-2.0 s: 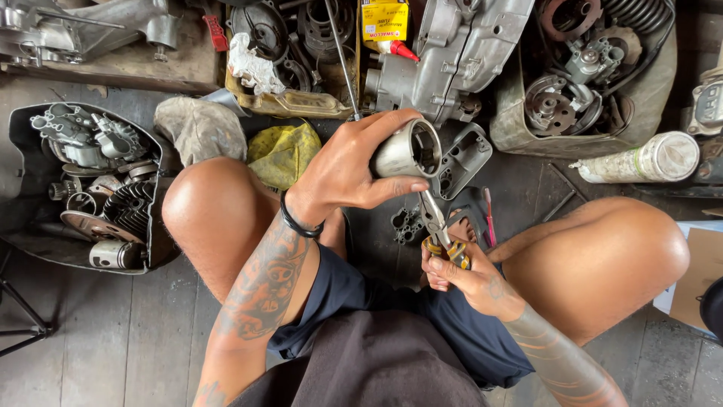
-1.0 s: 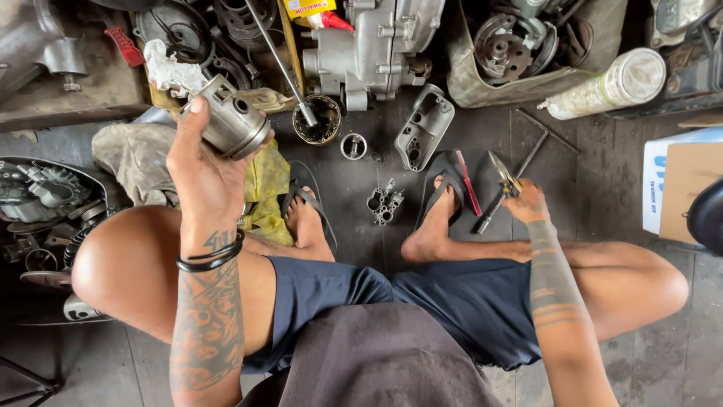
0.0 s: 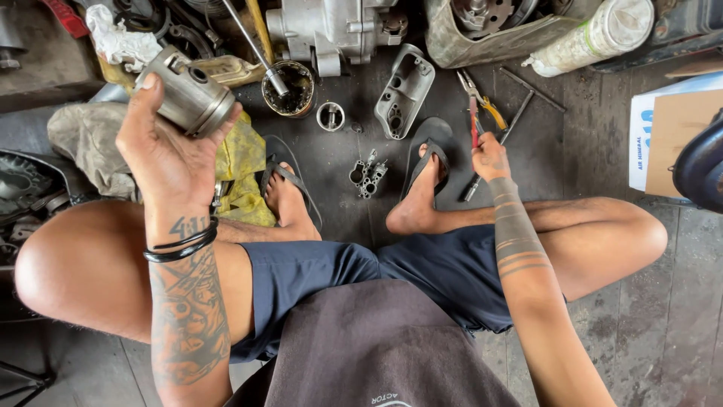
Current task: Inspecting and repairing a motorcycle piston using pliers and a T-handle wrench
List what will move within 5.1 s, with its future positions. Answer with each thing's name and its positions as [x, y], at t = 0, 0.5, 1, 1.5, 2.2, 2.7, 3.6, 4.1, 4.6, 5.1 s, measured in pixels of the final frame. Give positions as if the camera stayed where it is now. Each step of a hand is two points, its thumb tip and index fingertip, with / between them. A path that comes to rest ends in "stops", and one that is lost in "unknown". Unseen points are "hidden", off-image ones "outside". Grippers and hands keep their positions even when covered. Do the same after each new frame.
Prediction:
silver metal piston: [188, 94] [305, 125] [317, 139] [322, 141] [318, 129] [335, 150] [330, 151] [315, 151] [286, 144] [293, 143]
red toothbrush: [473, 122] [274, 195] [221, 201] [178, 160] [214, 174] [301, 172] [310, 164] [341, 178] [378, 123] hidden
left hand: [150, 87]/[174, 65] [288, 96]/[295, 105] [303, 108]/[315, 117] [295, 111]/[328, 102] [327, 166]/[323, 99] [353, 181]/[344, 119] [354, 163]/[344, 123] [338, 184]/[324, 127] [309, 183]/[289, 108] [255, 148]/[281, 100]
right hand: [478, 150]/[478, 144] [416, 145]/[407, 152] [387, 154]/[391, 161] [414, 116]/[416, 120] [439, 112]/[442, 115] [419, 133]/[436, 125] [411, 145]/[426, 140] [448, 149]/[460, 140] [542, 97]/[560, 89] [511, 130]/[508, 124]

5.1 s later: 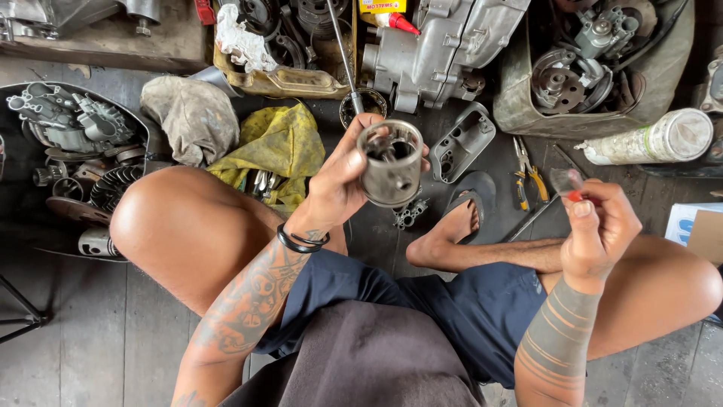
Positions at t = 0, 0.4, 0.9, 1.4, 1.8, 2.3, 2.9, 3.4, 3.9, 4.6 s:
silver metal piston: [391, 162] [382, 150] [394, 161] [408, 173] [405, 176] [416, 207] [404, 212] stops
red toothbrush: [572, 192] [548, 187] [517, 193] [473, 195] [466, 194] [548, 195] [549, 199] [539, 194] stops
left hand: [360, 158]/[390, 124] [340, 118]/[405, 116] [359, 141]/[402, 131] [386, 159]/[400, 145] [384, 158]/[400, 149] [404, 237]/[404, 179] [381, 233]/[402, 185] [394, 240]/[411, 193] [394, 241]/[403, 195] [387, 230]/[400, 202]
right hand: [580, 202]/[575, 195] [555, 195]/[549, 190] [528, 203]/[524, 194] [488, 195]/[495, 185] [483, 194]/[491, 185] [554, 198]/[556, 186] [557, 200]/[556, 188] [548, 198]/[550, 187] stops

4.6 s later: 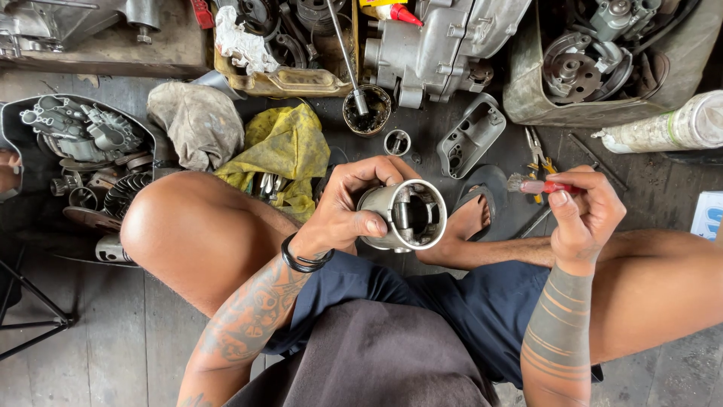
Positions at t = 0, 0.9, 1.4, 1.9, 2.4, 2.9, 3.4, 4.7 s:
silver metal piston: [404, 215] [412, 148] [406, 144] [408, 148] [414, 154] [422, 165] [428, 194] [401, 160]
red toothbrush: [544, 187] [474, 183] [482, 175] [519, 163] [478, 180] [491, 173] [500, 183] [490, 174]
left hand: [385, 233]/[399, 202] [395, 154]/[396, 148] [410, 158]/[382, 152] [402, 159]/[382, 152] [389, 149]/[394, 152] [423, 208]/[396, 179] [428, 224]/[406, 197] [389, 171]/[398, 120]
right hand: [556, 193]/[558, 183] [487, 186]/[486, 180] [498, 179]/[504, 171] [528, 176]/[524, 175] [491, 179]/[490, 174] [499, 180]/[494, 176] [505, 185]/[498, 180] [492, 177]/[467, 180]

